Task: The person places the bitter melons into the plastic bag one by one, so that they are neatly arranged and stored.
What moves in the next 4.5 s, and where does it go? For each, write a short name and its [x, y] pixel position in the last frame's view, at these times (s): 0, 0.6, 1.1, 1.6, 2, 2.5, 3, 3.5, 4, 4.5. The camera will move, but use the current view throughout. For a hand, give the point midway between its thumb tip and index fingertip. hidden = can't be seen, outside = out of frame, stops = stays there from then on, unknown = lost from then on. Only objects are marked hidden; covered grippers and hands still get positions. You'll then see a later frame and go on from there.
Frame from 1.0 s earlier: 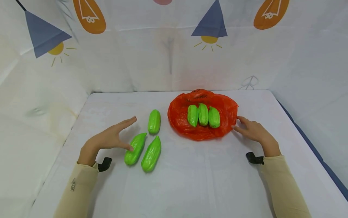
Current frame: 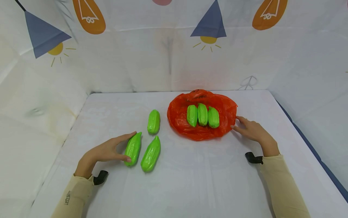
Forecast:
green bitter melon: [133, 149] [133, 149] [135, 143] [145, 133] [156, 121] [179, 111] [190, 110] [189, 111] stops
left hand: [132, 148] [132, 149] [134, 143] [145, 132] [158, 120] [182, 109] [194, 108] [192, 108] [190, 108] [186, 112]

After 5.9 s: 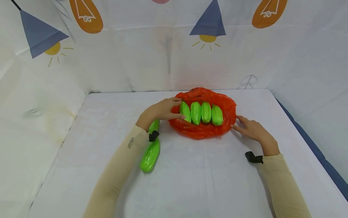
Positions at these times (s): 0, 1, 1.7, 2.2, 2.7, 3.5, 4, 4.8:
green bitter melon: [151, 155] [151, 155] [151, 155] [151, 155] [151, 156] [153, 154] [152, 148] [163, 153]
left hand: [184, 110] [169, 122] [157, 140] [153, 151] [153, 153] [154, 152] [153, 146] [166, 152]

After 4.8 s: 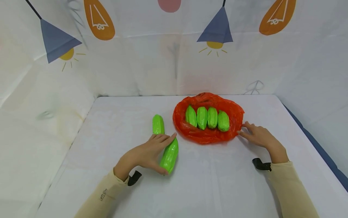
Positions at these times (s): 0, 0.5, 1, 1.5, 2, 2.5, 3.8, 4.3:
green bitter melon: [170, 156] [173, 154] [182, 139] [196, 119] [202, 118] stops
left hand: [172, 155] [176, 154] [186, 138] [201, 116] [206, 114] [202, 113] stops

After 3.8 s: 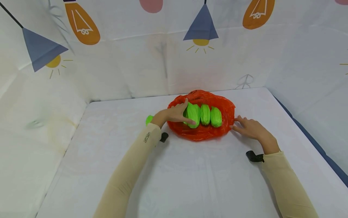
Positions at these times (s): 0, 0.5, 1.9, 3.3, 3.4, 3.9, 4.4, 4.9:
short green bitter melon: [150, 121] [150, 121] [150, 121] [152, 131] [152, 131] [151, 131] [163, 136] [165, 138]
left hand: [192, 110] [191, 111] [139, 123] [154, 132] [154, 132] [156, 133] [168, 138] [170, 140]

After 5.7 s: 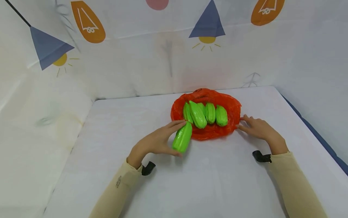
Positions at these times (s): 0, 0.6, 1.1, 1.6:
short green bitter melon: [183, 137] [203, 120] [215, 107] [212, 111]
left hand: [186, 140] [207, 120] [220, 105] [217, 110]

